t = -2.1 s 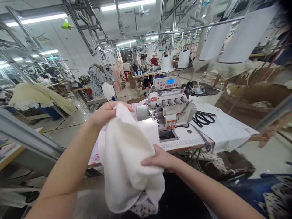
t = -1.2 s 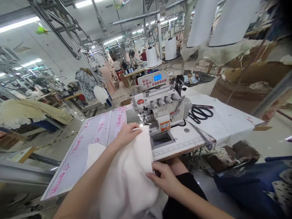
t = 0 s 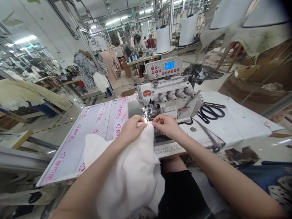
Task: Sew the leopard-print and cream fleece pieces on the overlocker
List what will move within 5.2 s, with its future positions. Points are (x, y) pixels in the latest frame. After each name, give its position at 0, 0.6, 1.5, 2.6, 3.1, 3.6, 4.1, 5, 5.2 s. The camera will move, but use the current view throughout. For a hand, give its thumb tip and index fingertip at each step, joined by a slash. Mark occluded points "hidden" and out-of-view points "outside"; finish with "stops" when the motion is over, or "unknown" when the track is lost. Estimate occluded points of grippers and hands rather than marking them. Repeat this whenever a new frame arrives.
cream and leopard-print fleece piece: (131, 170) (133, 170) (135, 165) (136, 161) (133, 154) (133, 160) (133, 166) (118, 164) (123, 168)
left hand: (146, 124)/(143, 125) (144, 122)/(144, 123) (142, 119)/(142, 120) (139, 109)/(141, 109) unknown
right hand: (153, 123)/(155, 124) (153, 122)/(154, 124) (151, 158)/(152, 160) (154, 147)/(161, 155) (151, 151)/(154, 153) unknown

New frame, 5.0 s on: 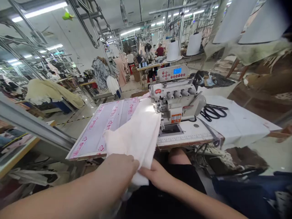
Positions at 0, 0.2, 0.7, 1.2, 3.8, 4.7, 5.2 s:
cream and leopard-print fleece piece: (136, 137) (138, 142) (143, 145) (144, 144) (132, 143) (135, 128) (134, 121)
left hand: (130, 174)/(132, 176) (138, 179)/(143, 177) (155, 187)/(156, 190) (158, 194)/(161, 193) unknown
right hand: (137, 170)/(132, 164) (154, 180)/(148, 170) (160, 203)/(159, 209) (160, 195)/(160, 203) (174, 163)/(172, 172) (168, 137)/(164, 141) (166, 127)/(161, 128)

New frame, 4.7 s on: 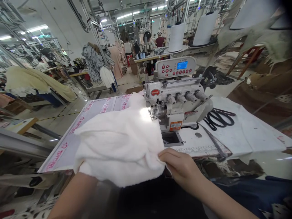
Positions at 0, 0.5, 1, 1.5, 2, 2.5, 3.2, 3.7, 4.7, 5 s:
cream and leopard-print fleece piece: (122, 143) (122, 132) (126, 138) (129, 138) (135, 136) (135, 134) (134, 134) (132, 131) (136, 141) (128, 135)
right hand: (166, 159)/(159, 165) (164, 142)/(156, 144) (158, 140)/(160, 133) (150, 168)/(145, 158) (154, 161)/(150, 149) (153, 162)/(150, 165) (157, 163)/(154, 170) (157, 152)/(155, 159) (144, 165)/(138, 152) (132, 166)/(129, 158)

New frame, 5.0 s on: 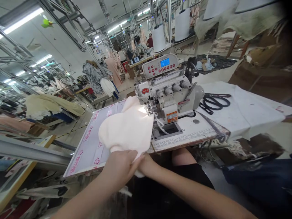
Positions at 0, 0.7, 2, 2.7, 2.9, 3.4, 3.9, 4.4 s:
cream and leopard-print fleece piece: (128, 131) (136, 138) (138, 137) (133, 135) (133, 140) (124, 157) (135, 152) (129, 162)
left hand: (140, 157)/(134, 163) (149, 178)/(155, 177) (143, 114)/(148, 115) (147, 184)/(148, 177) (135, 173)/(140, 169) (140, 172)/(139, 178) outside/(146, 199) (132, 208)/(139, 206)
right hand: (135, 155)/(133, 150) (158, 173)/(158, 173) (158, 142)/(155, 149) (150, 172)/(150, 179) (159, 162)/(161, 160) (126, 217)/(121, 193) (152, 211)/(149, 196) outside/(145, 215)

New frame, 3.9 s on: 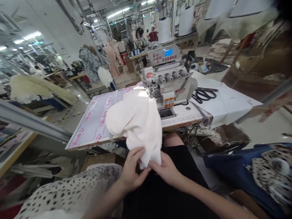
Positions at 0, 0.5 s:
left hand: (146, 169)/(145, 153) (135, 156)/(140, 157)
right hand: (149, 161)/(147, 153) (157, 163)/(147, 155)

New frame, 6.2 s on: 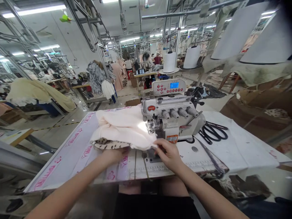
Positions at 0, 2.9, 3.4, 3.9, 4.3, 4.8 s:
cream and leopard-print fleece piece: (122, 129) (110, 181) outside outside (72, 200) (80, 191)
right hand: (156, 147)/(153, 146) (130, 163)/(129, 156) outside (87, 185)/(83, 183) (111, 143)/(116, 142) (114, 146)/(115, 145)

